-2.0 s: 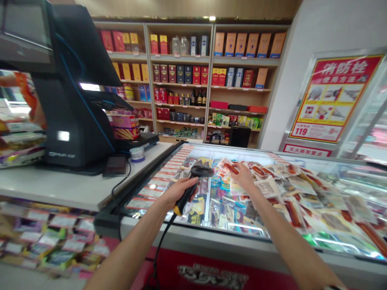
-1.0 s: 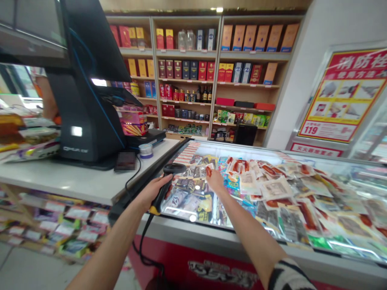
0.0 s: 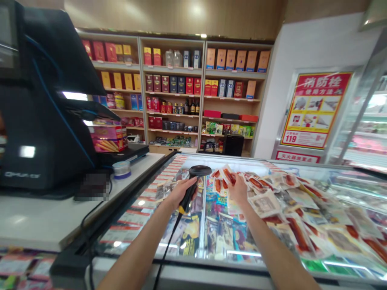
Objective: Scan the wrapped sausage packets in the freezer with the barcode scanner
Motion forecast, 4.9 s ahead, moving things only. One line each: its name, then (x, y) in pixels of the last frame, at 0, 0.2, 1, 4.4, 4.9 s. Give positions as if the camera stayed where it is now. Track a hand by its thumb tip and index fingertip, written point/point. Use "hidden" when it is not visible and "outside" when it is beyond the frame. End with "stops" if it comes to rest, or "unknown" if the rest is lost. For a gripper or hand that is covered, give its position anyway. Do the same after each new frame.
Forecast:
black and yellow barcode scanner: (192, 184) (191, 188) (192, 194) (154, 202) (175, 203)
wrapped red sausage packet: (229, 176) (229, 172) (242, 172) (182, 188) hidden
left hand: (196, 178)/(198, 187) (195, 182)/(196, 191) (195, 187)/(198, 195) (163, 192)/(162, 202) (186, 193)/(183, 207)
right hand: (232, 183)/(232, 174) (232, 179)/(233, 173) (238, 170)/(236, 173) (201, 182)/(202, 177) (217, 189)/(218, 185)

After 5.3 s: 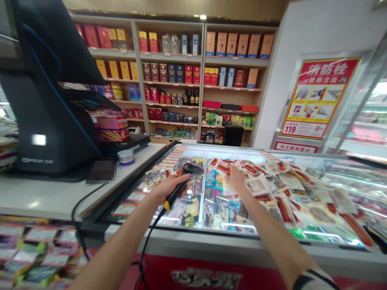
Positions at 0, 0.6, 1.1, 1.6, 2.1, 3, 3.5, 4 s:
black and yellow barcode scanner: (182, 182) (182, 181) (176, 181) (163, 182) (157, 183) (180, 183) (185, 181) (172, 175)
wrapped red sausage packet: (224, 169) (227, 169) (225, 168) (212, 170) (188, 170) hidden hidden hidden
left hand: (189, 175)/(189, 185) (188, 175)/(189, 183) (182, 174)/(184, 183) (170, 173)/(173, 180) (163, 176)/(165, 183) (186, 175)/(188, 182) (190, 172)/(195, 180) (178, 166)/(180, 175)
right hand: (228, 173)/(228, 168) (230, 173)/(231, 167) (228, 172)/(228, 166) (214, 172)/(216, 168) (186, 171)/(189, 171) (228, 174)/(232, 166) (226, 172)/(227, 170) unknown

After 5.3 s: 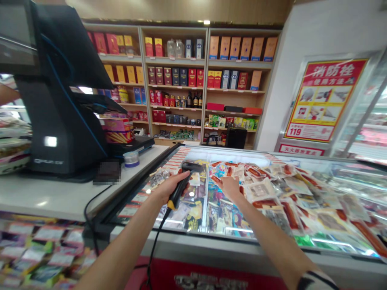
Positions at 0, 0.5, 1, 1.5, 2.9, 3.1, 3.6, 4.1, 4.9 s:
black and yellow barcode scanner: (183, 181) (187, 183) (187, 184) (189, 181) (158, 183) (155, 185) (170, 184) (184, 186) (175, 192)
wrapped red sausage packet: (217, 180) (217, 184) (227, 175) (230, 173) (199, 174) (188, 175) hidden hidden hidden
left hand: (189, 173)/(189, 181) (194, 174)/(195, 182) (194, 175)/(195, 183) (196, 173)/(197, 181) (167, 173)/(167, 182) (164, 174)/(164, 184) (178, 175)/(178, 184) (193, 177)/(191, 186) (183, 182)/(182, 193)
right hand: (217, 181)/(220, 183) (215, 185)/(218, 181) (226, 177)/(228, 170) (229, 176)/(230, 168) (198, 176)/(201, 173) (185, 175)/(188, 174) (219, 182)/(223, 175) (227, 192)/(225, 187) (218, 193)/(223, 190)

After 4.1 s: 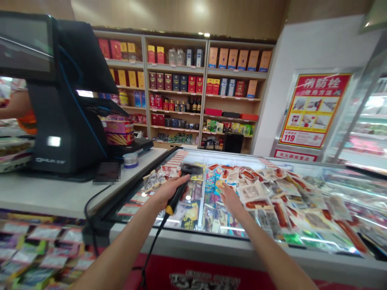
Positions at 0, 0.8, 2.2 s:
black and yellow barcode scanner: (182, 184) (174, 190) (183, 187)
wrapped red sausage packet: hidden (215, 190) (222, 180)
left hand: (191, 176)/(189, 184) (181, 181)/(180, 191) (191, 180)/(190, 189)
right hand: (222, 193)/(220, 188) (214, 194)/(219, 190) (223, 183)/(225, 177)

